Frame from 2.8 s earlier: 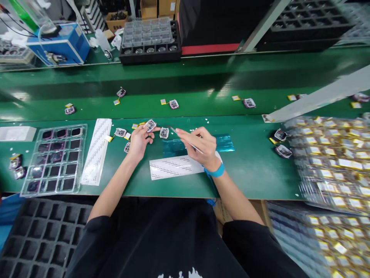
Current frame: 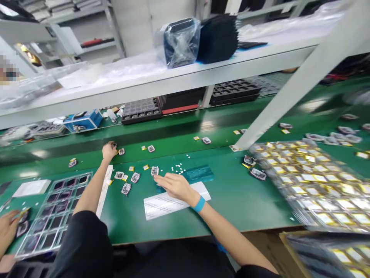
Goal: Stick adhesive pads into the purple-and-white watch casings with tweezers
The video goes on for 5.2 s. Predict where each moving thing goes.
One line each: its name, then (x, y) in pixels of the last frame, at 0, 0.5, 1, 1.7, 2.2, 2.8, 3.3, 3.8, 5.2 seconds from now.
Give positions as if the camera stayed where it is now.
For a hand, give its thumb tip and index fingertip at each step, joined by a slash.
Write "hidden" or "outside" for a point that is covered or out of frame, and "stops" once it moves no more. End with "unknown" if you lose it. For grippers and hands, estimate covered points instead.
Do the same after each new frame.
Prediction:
metal tweezers: hidden hidden (173, 171) (224, 166) (214, 166) hidden hidden (204, 149) hidden
empty blue backing film: (188, 176) (188, 176) (188, 176) (188, 176) (190, 172) (179, 150) (158, 142) (153, 143) (153, 143)
purple-and-white watch casing: (113, 144) (137, 164) (130, 167) (121, 171) stops
purple-and-white watch casing: (151, 148) (151, 148) (142, 149) (139, 167) stops
left hand: (120, 138)/(118, 136) (140, 164)/(138, 161) (145, 150)/(144, 147) (168, 196)/(170, 188) (173, 189)/(173, 181) (161, 174)/(166, 167) (159, 176)/(165, 171) (165, 166)/(173, 162) outside
right hand: (160, 182)/(154, 181) (162, 180)/(156, 178) (174, 172)/(169, 170) (222, 160)/(214, 168) (207, 159)/(206, 157) (187, 129)/(188, 127) (160, 112)/(161, 111) (195, 145)/(193, 143) unknown

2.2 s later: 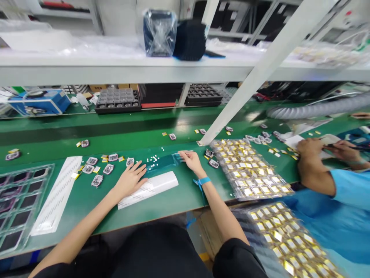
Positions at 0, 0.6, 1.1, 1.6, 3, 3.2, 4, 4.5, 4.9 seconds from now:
metal tweezers: (184, 157) hidden hidden (177, 142) hidden (176, 140) stops
empty blue backing film: (164, 161) (155, 141) (135, 132) (129, 133) stops
blue film with black adhesive pads: hidden hidden hidden hidden outside (247, 12) (140, 174) (135, 176) (136, 181)
left hand: (147, 177)/(148, 170) (137, 164)/(141, 158) (135, 166)/(140, 161) (140, 154)/(148, 151) outside (197, 74)/(201, 72) (109, 189)/(119, 188) (136, 196)/(142, 185) (136, 201)/(145, 189)
right hand: (178, 150)/(178, 148) (163, 122)/(164, 121) (139, 103)/(140, 102) (169, 137)/(168, 136) unknown

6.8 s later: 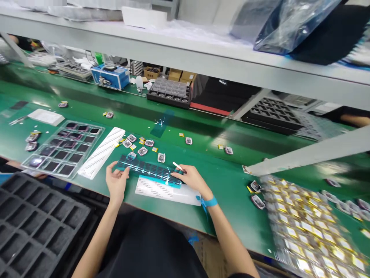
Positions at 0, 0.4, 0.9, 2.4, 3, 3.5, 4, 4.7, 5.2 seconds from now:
metal tweezers: (180, 168) (174, 170) (173, 172) (177, 201) (195, 170) (187, 169) (182, 172) (177, 176) (176, 182)
purple-and-white watch casing: (188, 141) (188, 141) (188, 141) (158, 154) (162, 177) (164, 182) (159, 181) (160, 186) (160, 187)
left hand: (130, 167)/(120, 163) (134, 173)/(135, 169) (132, 175)/(134, 168) (165, 146)/(165, 146) (171, 166)/(173, 162) (169, 164)/(171, 160) (169, 161)/(169, 160) (172, 166)/(170, 168) (173, 169)/(171, 170)
right hand: (170, 171)/(179, 176) (168, 170)/(178, 177) (166, 172)/(178, 178) (175, 200)/(169, 184) (186, 171)/(183, 161) (175, 165)/(173, 161) unknown

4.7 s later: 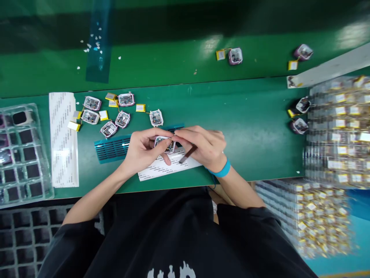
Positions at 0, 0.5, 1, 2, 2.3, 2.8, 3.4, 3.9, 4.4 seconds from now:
metal tweezers: (190, 152) (191, 158) (185, 151) hidden hidden (218, 145) (215, 145) (228, 143) (210, 142)
purple-and-white watch casing: (165, 144) (166, 146) (165, 141) (169, 144) (177, 151) (183, 159) (181, 159) (179, 148) (178, 150)
left hand: (177, 141)/(174, 139) (180, 144)/(177, 142) (177, 139)/(171, 129) (177, 143)/(168, 140) (183, 153)/(181, 142) (181, 160)/(184, 161) (182, 160)/(183, 160) (185, 156)/(187, 140) (187, 160)/(187, 140)
right hand: (176, 136)/(173, 134) (179, 140)/(171, 134) (181, 133)/(168, 129) (171, 140)/(173, 140) (194, 137)/(187, 147) (205, 141)/(199, 152) (207, 144)/(202, 154) (216, 139)/(204, 144) (199, 139)/(190, 144)

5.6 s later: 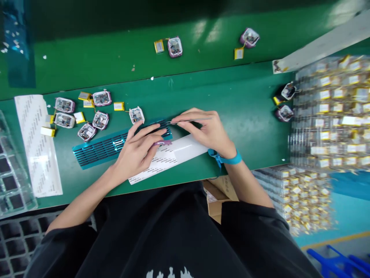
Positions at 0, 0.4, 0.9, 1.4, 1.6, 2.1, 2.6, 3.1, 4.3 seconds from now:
metal tweezers: (185, 122) (190, 118) (208, 109) (165, 134) (165, 146) (162, 148) (167, 144) (169, 140) (173, 137)
purple-and-white watch casing: (162, 144) (162, 141) (163, 158) (125, 121) (113, 116) (119, 121) (119, 117) (118, 105) (57, 64)
purple-and-white watch casing: (175, 47) (175, 47) (175, 47) (175, 47) (175, 47) (175, 47) (175, 47) (175, 47) (145, 123)
left hand: (157, 145)/(167, 140) (158, 144)/(167, 142) (153, 147)/(163, 147) (133, 120)/(131, 127) (126, 119)/(118, 124) (131, 124)/(123, 130) (135, 121)/(126, 125) (126, 104)/(114, 90) (153, 120)/(146, 112)
right hand: (179, 123)/(171, 123) (178, 122)/(170, 121) (184, 110)/(176, 98) (164, 133)/(146, 134) (156, 141)/(145, 139) (151, 142)/(142, 142) (154, 139)/(141, 135) (158, 132)/(145, 128) (156, 130)/(157, 120)

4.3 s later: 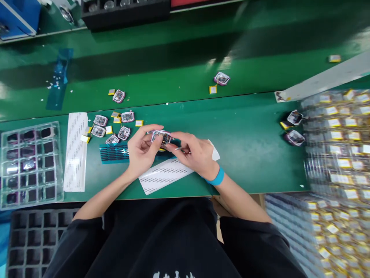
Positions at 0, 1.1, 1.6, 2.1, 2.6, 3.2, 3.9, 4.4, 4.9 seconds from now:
metal tweezers: (182, 150) (178, 143) (176, 144) (180, 152) (178, 145) (170, 156) (188, 135) (204, 160) (198, 162)
purple-and-white watch casing: (161, 137) (156, 141) (157, 144) (162, 147) (161, 145) (161, 146) (166, 151) (157, 179) (165, 177)
white printed adhesive sheet: (178, 168) (178, 168) (178, 168) (178, 168) (178, 168) (178, 168) (178, 168) (168, 169) (168, 167)
left hand: (167, 135)/(162, 129) (162, 138)/(154, 137) (163, 143)/(162, 138) (167, 146)/(169, 142) (169, 144)/(167, 139) (167, 147)/(163, 143) (172, 156)/(169, 151) (159, 182)/(162, 183) (166, 178)/(169, 178)
right hand: (168, 143)/(170, 136) (170, 143)/(164, 140) (170, 142)/(166, 141) (176, 139)/(167, 138) (177, 136)/(166, 130) (174, 144)/(163, 140) (173, 139)/(173, 147) (194, 156)/(187, 161) (187, 159)/(180, 162)

